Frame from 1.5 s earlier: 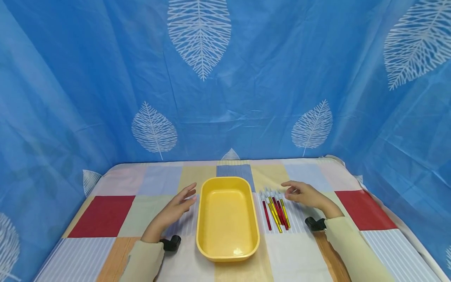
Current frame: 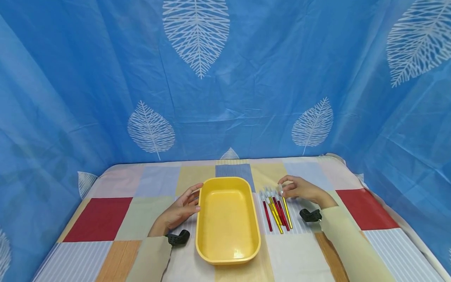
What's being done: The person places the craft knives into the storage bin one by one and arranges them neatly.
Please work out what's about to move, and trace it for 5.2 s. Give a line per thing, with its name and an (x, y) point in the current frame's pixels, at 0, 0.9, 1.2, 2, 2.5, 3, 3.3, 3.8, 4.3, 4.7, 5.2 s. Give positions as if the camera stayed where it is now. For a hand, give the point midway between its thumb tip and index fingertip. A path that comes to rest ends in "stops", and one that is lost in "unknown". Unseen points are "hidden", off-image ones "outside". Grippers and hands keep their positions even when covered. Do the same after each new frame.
gold craft knife: (285, 208) (284, 205) (278, 202) (263, 204) (251, 203) (240, 206) (234, 208) (225, 209) (217, 211) (213, 213) (210, 217)
right hand: (282, 191) (277, 185) (273, 184) (259, 183) (247, 182) (237, 184) (231, 186) (222, 188) (214, 192) (211, 195) (208, 200)

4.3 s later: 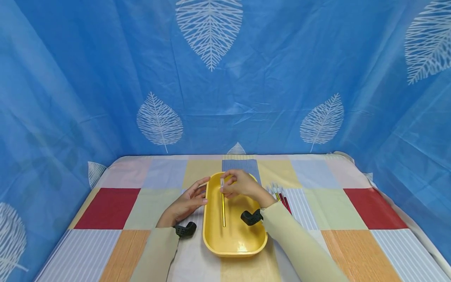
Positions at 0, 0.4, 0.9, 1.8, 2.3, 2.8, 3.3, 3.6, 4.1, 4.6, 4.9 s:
gold craft knife: (223, 204) (219, 206) (216, 209) (212, 212) stops
right hand: (221, 185) (217, 188) (215, 193) (214, 195) (215, 194) (223, 191) (239, 192) (253, 188) (268, 178) (284, 171) (288, 172)

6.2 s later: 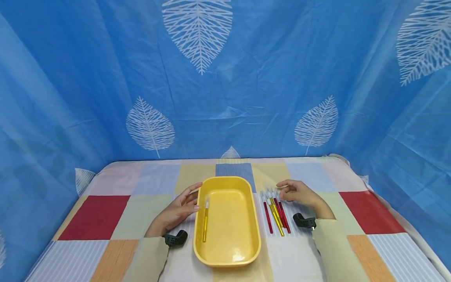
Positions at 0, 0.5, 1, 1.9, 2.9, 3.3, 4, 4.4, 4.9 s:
red craft knife: (284, 215) (284, 215) (283, 213) (285, 200) (274, 195) (265, 199) (249, 204) (238, 207) (230, 209)
right hand: (281, 193) (279, 196) (279, 196) (283, 181) (273, 174) (263, 177) (248, 181) (238, 184) (230, 187)

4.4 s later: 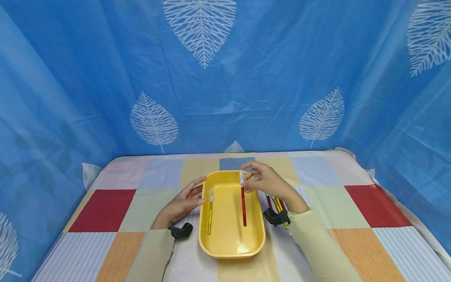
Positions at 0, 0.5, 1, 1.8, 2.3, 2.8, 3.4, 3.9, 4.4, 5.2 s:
red craft knife: (243, 201) (235, 203) (227, 204) (219, 209) (217, 212) (215, 215) stops
right hand: (243, 178) (234, 181) (226, 183) (218, 188) (216, 193) (215, 195) (214, 193) (216, 190) (219, 186) (244, 180)

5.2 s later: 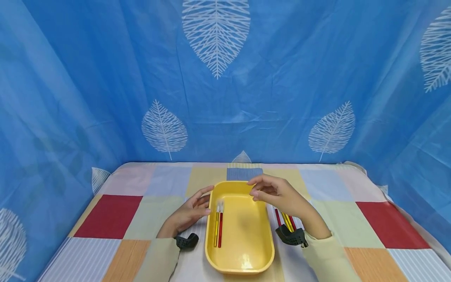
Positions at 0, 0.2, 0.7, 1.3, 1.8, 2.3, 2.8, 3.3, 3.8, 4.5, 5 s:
red craft knife: (292, 220) (292, 220) (292, 220) (292, 220) (292, 220) (292, 220) (292, 218) (293, 216) (292, 215) (292, 212) (290, 207)
right hand: (253, 191) (261, 187) (278, 181) (286, 183) (287, 192) (287, 197) (285, 199) (287, 198) (287, 195) (286, 191) (283, 186)

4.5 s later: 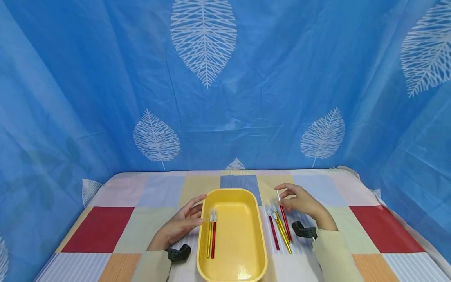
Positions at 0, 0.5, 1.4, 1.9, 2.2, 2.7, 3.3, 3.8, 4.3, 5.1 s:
red craft knife: (285, 219) (281, 214) (272, 213) (263, 216) (257, 217) (245, 218) (234, 224) (228, 225) (222, 225) (220, 231)
right hand: (279, 197) (276, 193) (267, 190) (257, 190) (252, 193) (240, 195) (231, 201) (226, 203) (221, 203) (220, 211)

